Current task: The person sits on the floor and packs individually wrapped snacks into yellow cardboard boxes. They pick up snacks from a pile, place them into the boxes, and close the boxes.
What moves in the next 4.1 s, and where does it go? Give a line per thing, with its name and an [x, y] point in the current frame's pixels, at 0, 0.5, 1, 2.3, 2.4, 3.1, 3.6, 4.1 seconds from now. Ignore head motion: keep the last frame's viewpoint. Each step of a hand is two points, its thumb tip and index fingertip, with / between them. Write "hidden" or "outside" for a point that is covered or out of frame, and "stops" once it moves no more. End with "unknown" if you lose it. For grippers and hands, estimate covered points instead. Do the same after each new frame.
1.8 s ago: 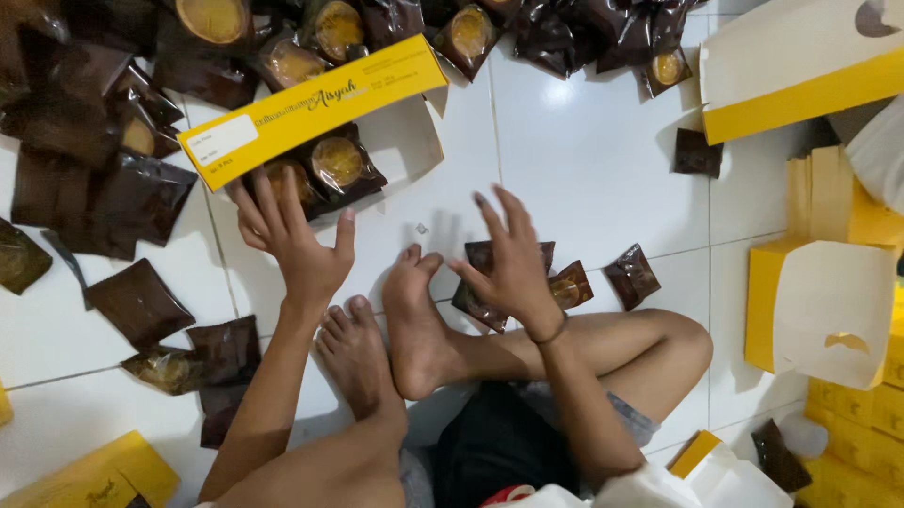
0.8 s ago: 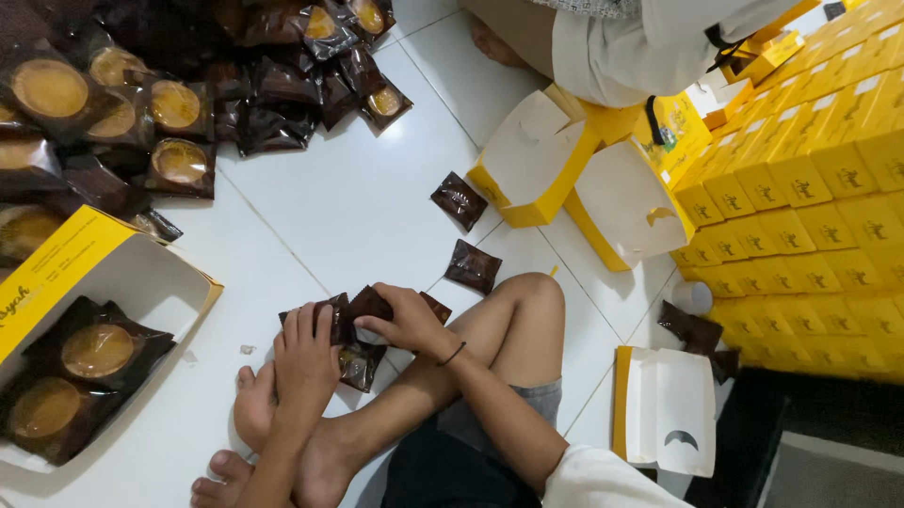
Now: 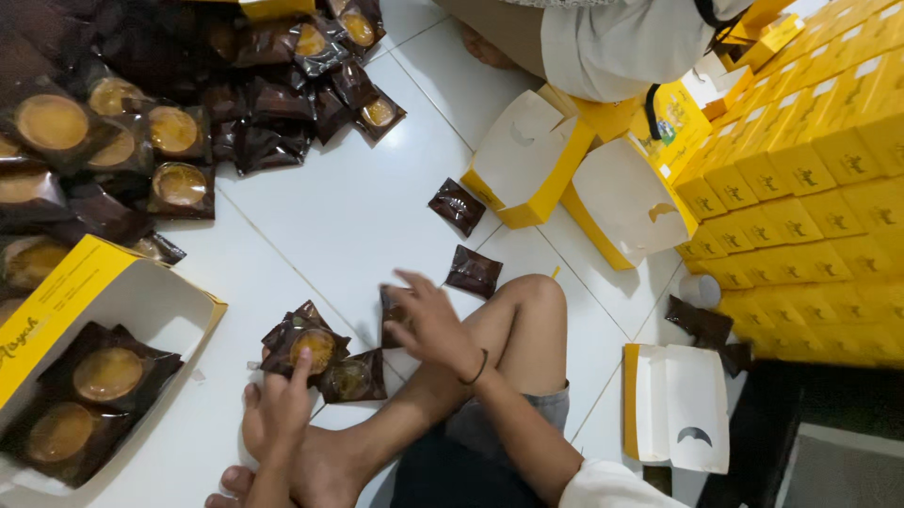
yellow cardboard snack box: [92, 360] [92, 360] [92, 360] [92, 360] [92, 360] [92, 360] [106, 360] [221, 362]
stack of brown wrapped snacks: [304, 346] [299, 348] [300, 348] [166, 360] [174, 372] [173, 375] hidden hidden
brown wrapped snack: [473, 271] [473, 271] [447, 273] hidden hidden hidden hidden hidden
brown wrapped snack: [395, 317] [369, 338] stops
left hand: [305, 358]/[290, 356] [297, 360]/[284, 359] [299, 354]/[281, 358] [197, 393]/[158, 367] [199, 397]/[162, 368] [196, 400]/[163, 371] [278, 417]/[275, 427] [218, 438]/[165, 385]
right hand: [389, 338]/[385, 300] [407, 346]/[404, 300] [447, 301]/[442, 264] [190, 352]/[167, 336] [200, 365]/[164, 348] [186, 366]/[157, 334] [210, 302]/[181, 247] [324, 345]/[290, 305]

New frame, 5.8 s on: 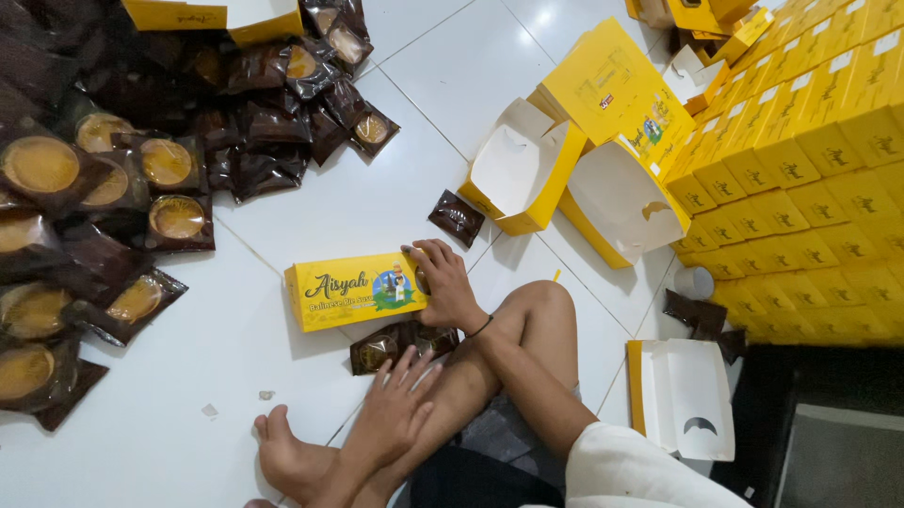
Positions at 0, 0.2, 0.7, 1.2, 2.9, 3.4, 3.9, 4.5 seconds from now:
yellow cardboard snack box: [356, 289] [360, 286] [364, 285] [362, 285] [362, 287] [364, 284] [368, 288] [377, 294]
brown wrapped snack: [432, 339] [432, 339] [425, 349] [406, 352] [402, 376] stops
brown wrapped snack: [377, 351] [377, 351] [352, 367] [333, 389] [332, 388] [330, 385] [316, 397] [316, 397]
left hand: [435, 415]/[441, 377] [433, 411]/[425, 382] [420, 406]/[424, 375] [420, 405]/[425, 366] [413, 396]/[405, 386] [412, 402]/[403, 361] [402, 380]/[392, 346] [372, 363]/[357, 321]

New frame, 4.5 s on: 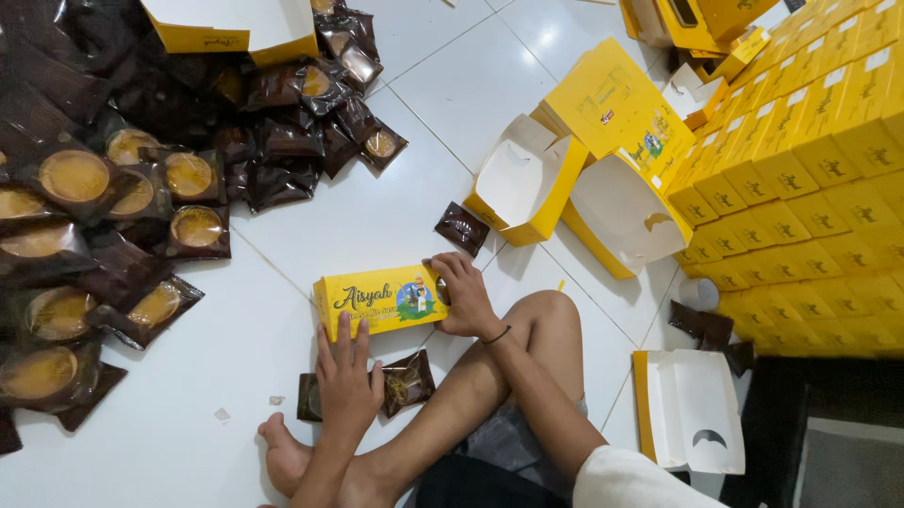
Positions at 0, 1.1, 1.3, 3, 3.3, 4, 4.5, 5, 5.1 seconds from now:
yellow cardboard snack box: [384, 301] [366, 321] [314, 333] hidden hidden hidden hidden hidden hidden
yellow cardboard snack box: [525, 179] [525, 179] [525, 179] hidden hidden hidden [157, 431] [136, 411] [136, 411]
yellow cardboard snack box: [626, 213] [626, 213] [626, 213] [626, 213] [619, 233] [514, 237] [499, 238] stops
left hand: [379, 370]/[364, 329] [350, 360]/[289, 346] [261, 368]/[223, 358] unknown
right hand: [431, 317]/[427, 272] [417, 346]/[414, 286] [392, 333]/[403, 286] [556, 277]/[565, 263] [566, 260]/[563, 254] [467, 299]/[466, 272] [245, 334]/[239, 301] [142, 224]/[88, 193] [120, 267]/[92, 226]

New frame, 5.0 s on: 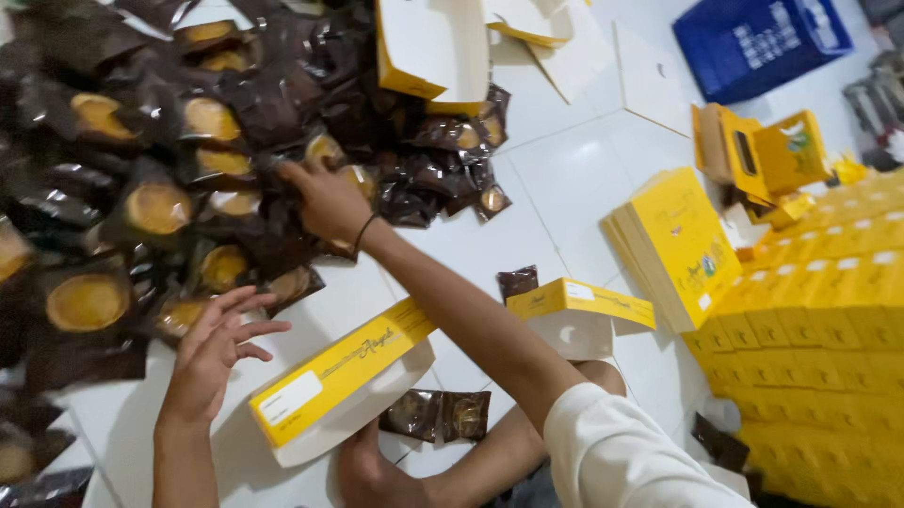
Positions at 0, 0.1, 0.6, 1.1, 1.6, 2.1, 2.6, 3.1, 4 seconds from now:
yellow cardboard snack box: [346, 384] [346, 384] [346, 384] [346, 384] [346, 384] [346, 384] [387, 347] [377, 352] [209, 413]
stack of brown wrapped snacks: hidden hidden [286, 247] [330, 224] [301, 258] [341, 327] [412, 353] [424, 348] hidden
stack of brown wrapped snacks: hidden hidden hidden hidden hidden hidden hidden [299, 260] [247, 275]
left hand: [235, 326]/[251, 295] [226, 306]/[240, 274] [246, 270]/[234, 276] [216, 274]/[208, 271] [278, 279]/[269, 257] [287, 346]/[318, 327] [310, 389]/[305, 344] [304, 411]/[277, 370] [256, 273]/[247, 266]
right hand: [305, 213]/[278, 177] [283, 244]/[276, 205] [278, 251]/[294, 226] [322, 231]/[338, 213] [357, 268]/[346, 242] [351, 351]/[366, 271] [418, 366]/[412, 351] [391, 394]/[421, 345] [339, 207]/[321, 187]

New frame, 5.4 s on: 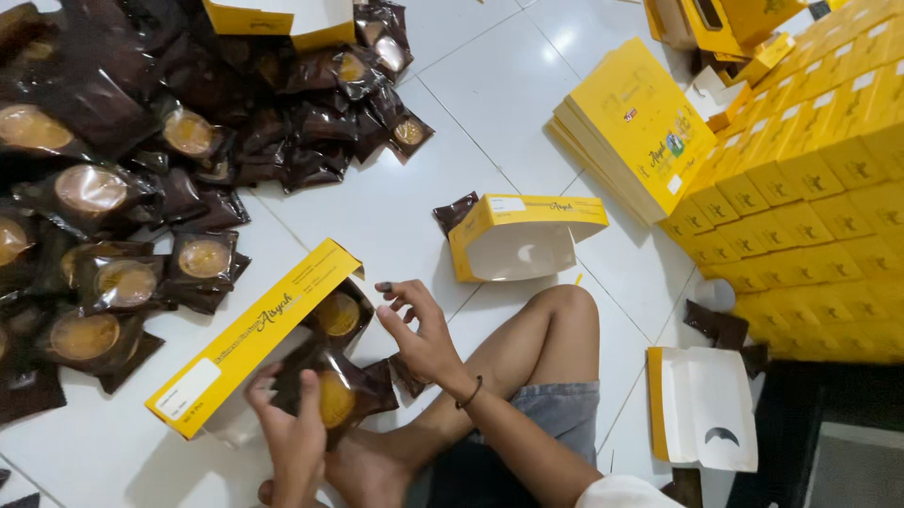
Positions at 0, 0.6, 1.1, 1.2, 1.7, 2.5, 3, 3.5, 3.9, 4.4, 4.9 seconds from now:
yellow cardboard snack box: [261, 343] [261, 343] [261, 343] [261, 343] [261, 343] [261, 343] [261, 343] [261, 343] [200, 376] [228, 369] [246, 200]
stack of brown wrapped snacks: [333, 395] [195, 411] [159, 412] [157, 412] [164, 433] [164, 433] [164, 433] [164, 433] [164, 433] hidden hidden
stack of brown wrapped snacks: hidden hidden [254, 167] [266, 208] [330, 350] [273, 366] [226, 408] outside outside hidden hidden
left hand: [305, 381]/[274, 376] [236, 394]/[150, 414] [261, 375]/[208, 353] [261, 377]/[205, 352] [355, 358]/[312, 316] [294, 358]/[286, 340] [244, 407]/[253, 395] outside [115, 492]/[86, 451] [257, 404]/[220, 353] [282, 383]/[233, 372]
right hand: [381, 316]/[374, 299] [291, 321]/[290, 292] [297, 201]/[275, 172] [316, 236]/[298, 213] [388, 319]/[381, 318] [403, 278]/[389, 272] [335, 365]/[331, 343] [168, 473]/[186, 389] [283, 286]/[238, 286] [289, 372]/[249, 315] [336, 211]/[350, 206]

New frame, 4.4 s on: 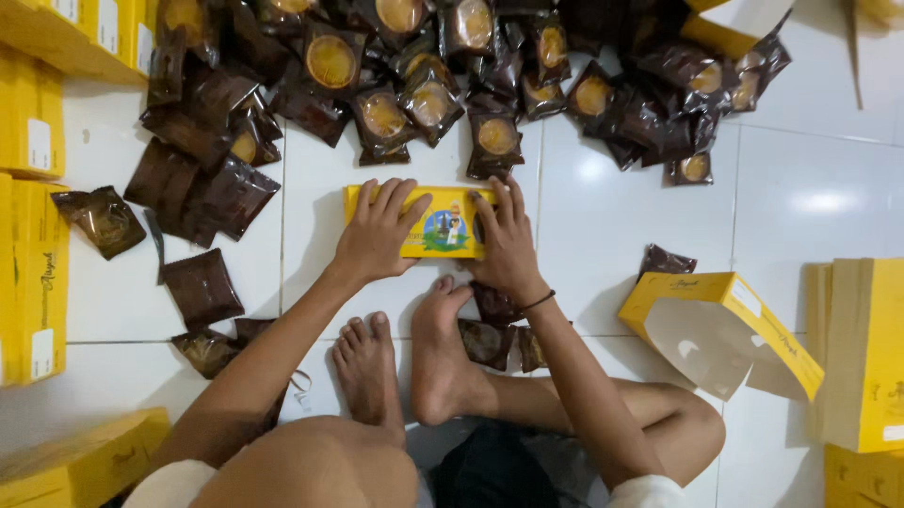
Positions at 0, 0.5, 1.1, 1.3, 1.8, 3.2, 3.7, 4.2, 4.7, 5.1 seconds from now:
yellow cardboard snack box: [427, 222] [537, 117] hidden hidden hidden hidden hidden hidden hidden hidden
yellow cardboard snack box: [718, 334] [718, 334] [718, 334] [682, 309] [348, 224] [316, 198] stops
brown wrapped snack: [667, 261] [667, 261] [667, 261] [667, 261] [667, 261] [604, 262] [454, 290] [355, 219] [371, 210] [371, 210]
brown wrapped snack: [497, 302] [497, 302] [497, 302] [497, 302] [497, 302] [497, 302] [497, 302] [497, 302] [508, 297] [432, 253]
stack of brown wrapped snacks: [494, 141] [494, 141] [494, 141] [494, 141] [494, 141] [464, 267] [436, 250] [352, 214] [373, 213] [373, 213]
left hand: [416, 261]/[435, 207] [460, 264]/[447, 228] [445, 284]/[447, 262] [490, 308]/[498, 291] [329, 284]/[333, 279] [473, 276]/[470, 253] [437, 262]/[445, 245] [358, 208]/[328, 186] [461, 280]/[450, 244] [421, 246]/[431, 248]
right hand: [456, 262]/[477, 199] [600, 181]/[599, 185] [618, 335]/[689, 355] [594, 312]/[589, 303] [540, 227]/[556, 208] [630, 278]/[641, 260] [458, 287]/[495, 245] [432, 214]/[442, 188] [494, 326]/[519, 281] [485, 149]/[485, 138]

